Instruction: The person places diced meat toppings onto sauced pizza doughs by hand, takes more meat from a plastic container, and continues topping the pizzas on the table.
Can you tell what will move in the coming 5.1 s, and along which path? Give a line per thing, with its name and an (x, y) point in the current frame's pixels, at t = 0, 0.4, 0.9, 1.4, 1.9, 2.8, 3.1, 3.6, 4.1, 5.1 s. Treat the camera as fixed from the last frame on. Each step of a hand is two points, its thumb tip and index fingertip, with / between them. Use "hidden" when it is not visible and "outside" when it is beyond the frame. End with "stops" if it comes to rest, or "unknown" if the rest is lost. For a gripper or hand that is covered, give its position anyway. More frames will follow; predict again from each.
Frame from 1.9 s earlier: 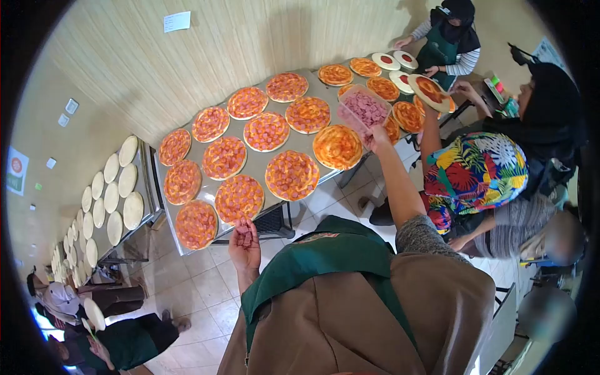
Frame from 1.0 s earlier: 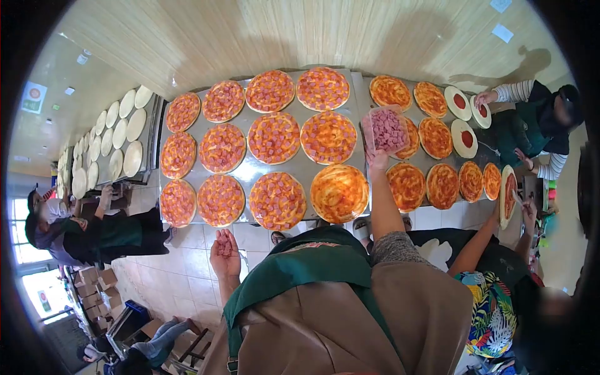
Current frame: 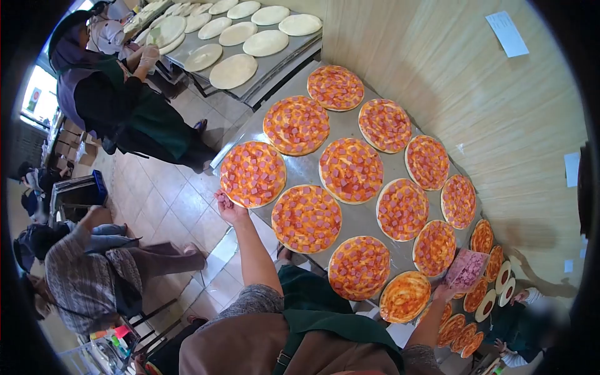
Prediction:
clear plastic container of diced meat: (466, 270) (468, 267) (468, 266) (466, 265) (465, 261) (475, 253) (476, 253) (477, 255) (485, 245) (475, 246)
handful of diced pink meat: (225, 202) (223, 202) (225, 202) (225, 202) (221, 211) (242, 229) (247, 232) (258, 236) (258, 240) (273, 251)
left hand: (221, 197)/(216, 193) (221, 197)/(215, 192) (220, 197)/(215, 192) (220, 197)/(215, 192) (214, 207)/(212, 206) (236, 223)/(233, 216) (242, 224)/(241, 218) (252, 229)/(250, 222) (251, 231)/(250, 223) (269, 242)/(268, 234)
right hand: (447, 283)/(446, 282) (450, 279)/(448, 283) (451, 279)/(449, 283) (453, 279)/(450, 279) (461, 271)/(460, 265) (463, 260)/(461, 268) (463, 260)/(460, 269) (464, 260)/(461, 271) (476, 262)/(477, 257) (474, 262)/(473, 257)

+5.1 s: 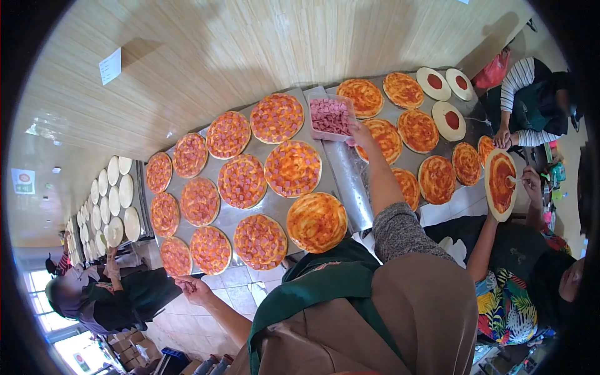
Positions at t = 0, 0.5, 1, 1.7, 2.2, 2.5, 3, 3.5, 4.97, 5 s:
clear plastic container of diced meat: (332, 117) (324, 137) (284, 209) (248, 219) (327, 183) (356, 172) (365, 216) (368, 281) (364, 317) (364, 317)
handful of diced pink meat: (188, 286) (203, 270) (202, 270) (188, 293) (181, 293) (199, 279) (208, 287) (197, 307) (213, 301) (213, 301)
left hand: (181, 284)/(176, 282) (194, 265)/(192, 261) (194, 271)/(191, 264) (185, 295)/(182, 291) (177, 290)/(174, 287) (191, 273)/(188, 267) (200, 282)/(198, 275) (190, 301)/(188, 298) (208, 296)/(209, 293) (209, 296)/(210, 293)
right hand: (348, 126)/(347, 122) (355, 151)/(348, 137) (328, 223)/(320, 205) (265, 238)/(265, 226) (352, 207)/(345, 203) (383, 186)/(377, 194) (393, 222)/(387, 208) (383, 301)/(382, 288) (366, 330)/(365, 326) (365, 329)/(364, 326)

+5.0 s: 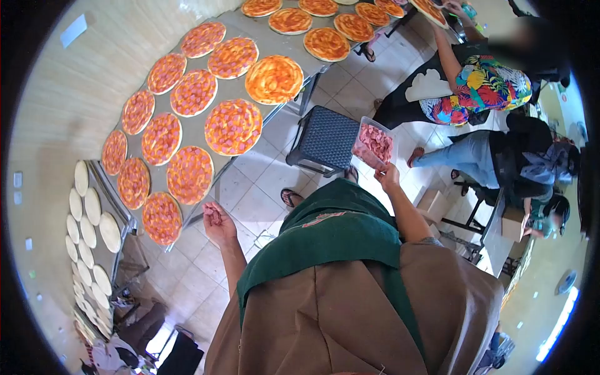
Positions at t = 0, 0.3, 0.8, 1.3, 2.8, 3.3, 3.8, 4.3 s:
clear plastic container of diced meat: (375, 143) (374, 146) (368, 139) (374, 126) (358, 74) (358, 59) (352, 42) (352, 42)
handful of diced pink meat: (214, 217) (225, 210) (218, 216) (228, 206) (289, 131) (301, 115) (283, 73) (265, 69)
left hand: (206, 213)/(205, 206) (218, 205)/(218, 200) (213, 211)/(212, 206) (222, 202)/(219, 194) (281, 127)/(282, 120) (291, 113)/(295, 109) (274, 69)/(281, 62) (254, 65)/(261, 58)
right hand: (386, 163)/(383, 163) (383, 165)/(381, 165) (378, 157)/(374, 158) (385, 143)/(381, 145) (362, 83)/(365, 91) (357, 63)/(356, 67) (305, 50)/(300, 49) (266, 54)/(262, 52)

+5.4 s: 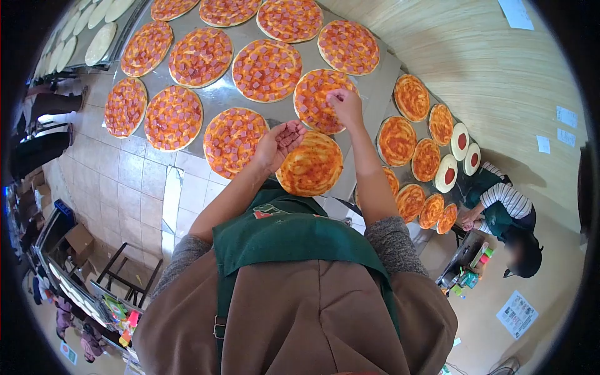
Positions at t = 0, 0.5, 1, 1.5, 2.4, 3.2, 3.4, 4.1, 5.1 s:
handful of diced pink meat: (287, 138) (288, 131) (295, 127) (298, 125) (295, 128) (302, 132) (305, 132) stops
left hand: (284, 125)/(296, 123) (286, 116)/(299, 116) (291, 113)/(304, 112) (295, 113)/(307, 113) (295, 114)/(305, 115) (301, 118)/(312, 119) (304, 118)/(315, 120) (309, 118)/(319, 121) (307, 122)/(314, 123)
right hand: (327, 97)/(328, 96) (323, 96)/(324, 94) (306, 110)/(308, 108) (315, 108)/(313, 105) (344, 87)/(344, 82) (346, 99)/(351, 94) (345, 99)/(352, 96) (318, 123)/(322, 117) (336, 108)/(339, 108)

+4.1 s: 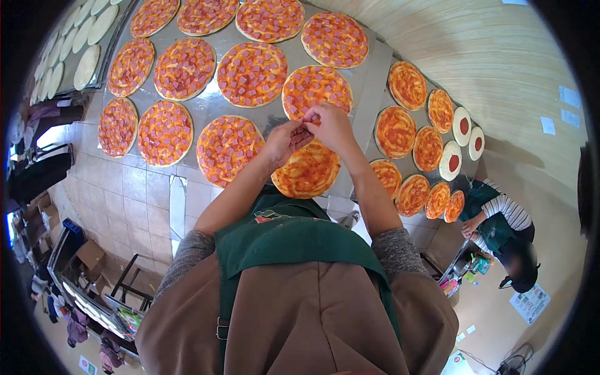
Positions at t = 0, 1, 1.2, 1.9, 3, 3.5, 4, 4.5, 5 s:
handful of diced pink meat: (299, 137) (296, 139) (294, 139) (300, 136) (295, 131) (294, 135) (296, 142) (283, 170) (244, 200)
left hand: (298, 121)/(309, 122) (296, 124)/(304, 125) (294, 125)/(301, 125) (299, 120)/(306, 122) (291, 117)/(304, 116) (292, 120)/(305, 119) (295, 126)/(307, 122) (282, 156)/(294, 152) (234, 190)/(245, 181)
right hand: (307, 125)/(310, 119) (326, 106)/(329, 106) (331, 101)/(333, 101) (309, 118)/(310, 115) (307, 122)/(310, 117) (330, 95)/(331, 93) (310, 138)/(313, 132) (314, 161)/(311, 157) (293, 140)/(295, 138)

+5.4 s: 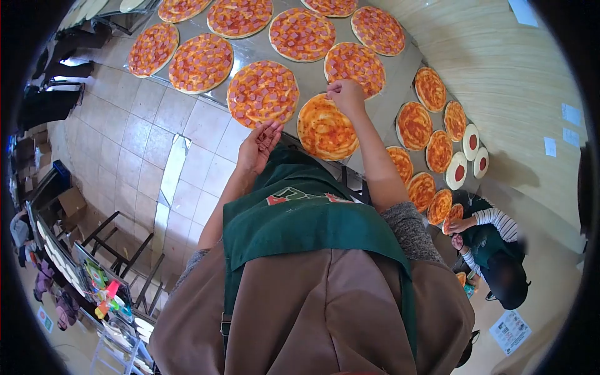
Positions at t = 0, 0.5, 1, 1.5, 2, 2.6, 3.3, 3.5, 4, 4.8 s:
handful of diced pink meat: (265, 140) (267, 139) (265, 136) (268, 137) (270, 137) (288, 137) (281, 142) (279, 141) (280, 143) (293, 147)
left hand: (259, 126)/(272, 122) (259, 126)/(272, 121) (258, 123)/(271, 119) (261, 123)/(275, 118) (264, 124)/(277, 120) (287, 120)/(300, 118) (277, 127)/(289, 126) (274, 128)/(286, 126) (275, 128)/(287, 126) (292, 135)/(301, 133)
right hand: (330, 93)/(330, 91) (320, 97)/(317, 97) (332, 93)/(332, 91) (320, 97)/(320, 95) (324, 104)/(317, 102) (296, 129)/(299, 122) (308, 116)/(308, 115) (305, 113)/(307, 114) (303, 124)/(306, 119) (315, 136)/(315, 134)

